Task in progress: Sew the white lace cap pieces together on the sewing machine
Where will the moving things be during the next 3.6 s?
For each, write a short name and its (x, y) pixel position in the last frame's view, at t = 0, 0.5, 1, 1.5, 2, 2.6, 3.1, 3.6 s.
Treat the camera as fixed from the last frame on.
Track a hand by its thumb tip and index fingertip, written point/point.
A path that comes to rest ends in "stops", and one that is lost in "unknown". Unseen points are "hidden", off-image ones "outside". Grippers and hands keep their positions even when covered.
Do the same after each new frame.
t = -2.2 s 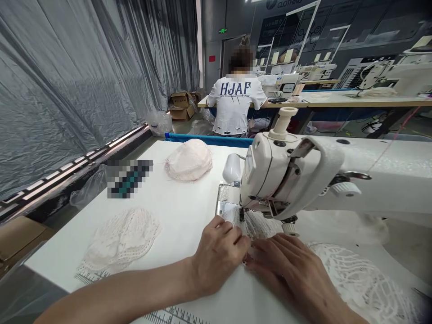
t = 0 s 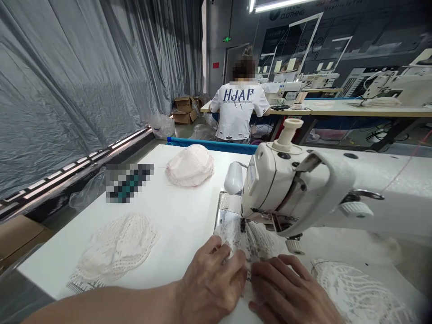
white lace cap piece: (251, 241) (242, 224) (241, 218) (239, 218) (240, 219) (216, 255) (189, 314) (198, 286)
left hand: (243, 266)/(243, 270) (243, 246)/(238, 239) (240, 241)/(243, 239) (241, 248)/(241, 252) (238, 241)/(239, 235) (209, 290)/(211, 301) (241, 288)/(270, 271) (221, 245)/(229, 233)
right hand: (258, 288)/(252, 288) (248, 275)/(250, 238) (249, 279)/(249, 242) (253, 281)/(248, 248) (258, 263)/(253, 240) (252, 289)/(244, 268) outside/(244, 301) (263, 285)/(242, 280)

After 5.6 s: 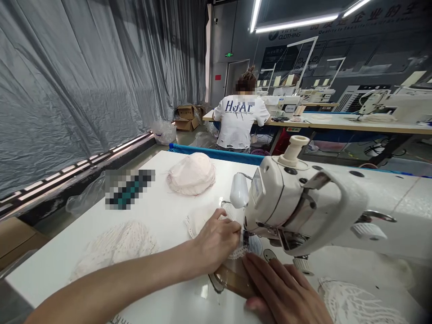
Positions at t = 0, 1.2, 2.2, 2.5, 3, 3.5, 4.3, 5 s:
white lace cap piece: (215, 229) (217, 224) (214, 216) (205, 304) hidden hidden hidden hidden
right hand: (249, 297)/(246, 260) (253, 300)/(246, 272) unknown

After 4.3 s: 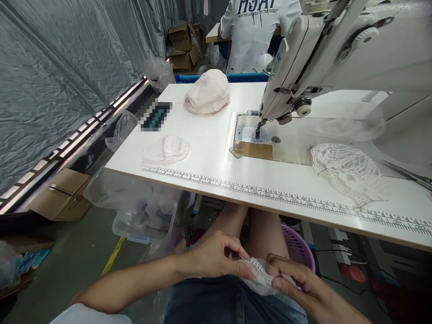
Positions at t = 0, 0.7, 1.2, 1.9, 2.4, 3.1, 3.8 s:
white lace cap piece: (259, 275) (262, 271) (257, 262) (257, 263) (252, 246) (233, 154) (248, 141)
left hand: (259, 280)/(256, 269) (262, 273)/(260, 263) (253, 248)/(247, 251) (259, 254)/(258, 255) (258, 251)/(253, 244) (260, 138)/(256, 139) (251, 122)/(251, 130)
right hand: (267, 278)/(273, 293) (263, 277)/(272, 289) (271, 275)/(277, 287) (264, 269)/(263, 267) (259, 243)/(266, 257) (268, 143)/(274, 156) (272, 154)/(262, 148)

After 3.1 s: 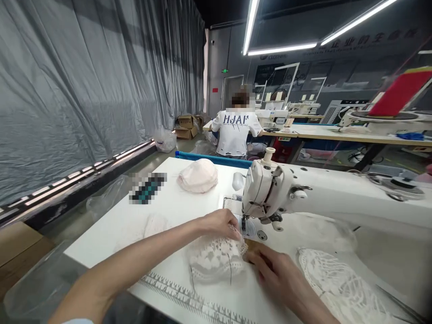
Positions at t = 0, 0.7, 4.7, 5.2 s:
white lace cap piece: (216, 257) (231, 237) (223, 215) (221, 215)
left hand: (241, 241)/(239, 240) (234, 214)/(235, 222) (240, 232)/(241, 238) (239, 232)/(239, 238)
right hand: (250, 251)/(259, 270) (256, 264)/(246, 249) unknown

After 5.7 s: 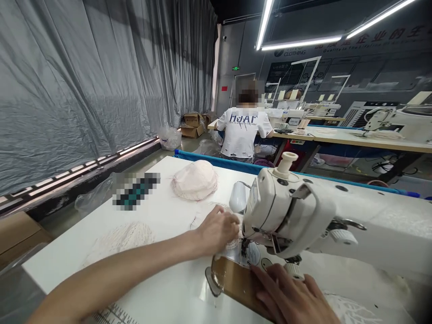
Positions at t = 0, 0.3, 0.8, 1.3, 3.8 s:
white lace cap piece: (219, 229) (212, 263) hidden hidden outside
left hand: (236, 232)/(232, 240) (225, 241)/(226, 241) unknown
right hand: (265, 287)/(254, 262) (279, 281)/(273, 268) unknown

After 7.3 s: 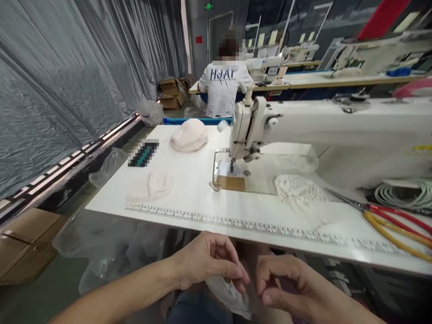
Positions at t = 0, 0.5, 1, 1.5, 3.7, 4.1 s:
white lace cap piece: (228, 293) (219, 273) (230, 321) (239, 322) (234, 266) (237, 291)
white lace cap piece: (302, 198) (302, 198) (302, 198) (302, 198) hidden (251, 308)
left hand: (251, 273)/(241, 269) (219, 320)/(222, 323) (230, 306)/(229, 305) (238, 310)/(239, 312) (238, 252)/(237, 255) (243, 275)/(251, 281)
right hand: (256, 288)/(263, 298) (246, 311)/(228, 295) outside outside unknown

